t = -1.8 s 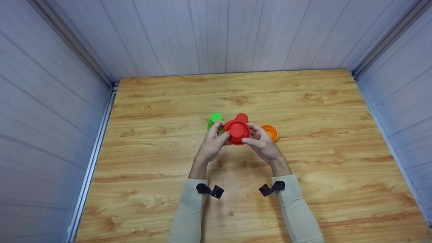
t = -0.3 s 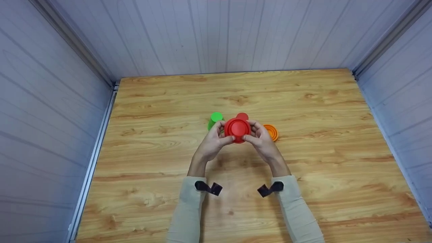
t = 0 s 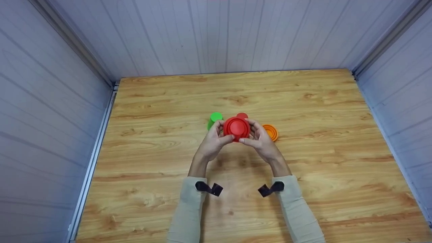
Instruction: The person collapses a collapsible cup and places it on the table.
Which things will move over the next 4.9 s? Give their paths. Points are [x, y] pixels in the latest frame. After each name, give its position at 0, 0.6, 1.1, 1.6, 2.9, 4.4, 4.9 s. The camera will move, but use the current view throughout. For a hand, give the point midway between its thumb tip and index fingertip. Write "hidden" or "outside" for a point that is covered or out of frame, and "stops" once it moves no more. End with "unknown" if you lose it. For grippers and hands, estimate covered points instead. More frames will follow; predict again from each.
red collapsible cup: [237, 129] [236, 127] [237, 128] [236, 126] [240, 129] [263, 151] [266, 152]
left hand: [230, 129] [230, 129] [231, 130] [230, 126] [227, 125] [252, 149] [255, 151]
right hand: [239, 128] [239, 127] [240, 126] [241, 127] [249, 125] [271, 148] [274, 148]

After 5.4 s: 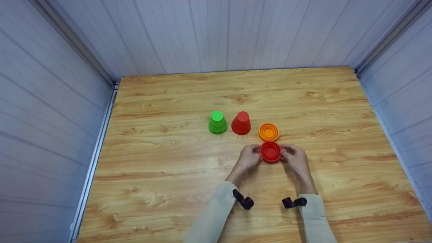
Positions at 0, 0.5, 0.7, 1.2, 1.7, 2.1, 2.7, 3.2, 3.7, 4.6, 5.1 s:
red collapsible cup: [271, 152] [272, 152] [271, 153] [264, 159] stops
red collapsible cup: [241, 124] [241, 124] [241, 124] [241, 124] [241, 124] [241, 124] [239, 125] [242, 130] [244, 136] [237, 147] [240, 149]
left hand: [260, 151] [259, 150] [258, 150] [251, 147] [245, 146] [233, 144] [230, 143] [228, 135] [232, 130] [233, 137] [237, 137]
right hand: [279, 147] [278, 148] [278, 147] [280, 142] [266, 125] [252, 118] [240, 117] [246, 121] [249, 127] [245, 133] [246, 137]

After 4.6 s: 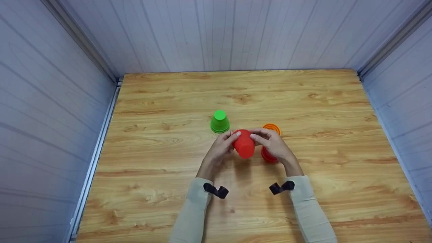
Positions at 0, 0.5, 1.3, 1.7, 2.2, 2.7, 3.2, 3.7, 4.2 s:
red collapsible cup: [244, 143] [246, 145] [247, 139] [242, 130] [243, 130] [246, 128] [242, 126] stops

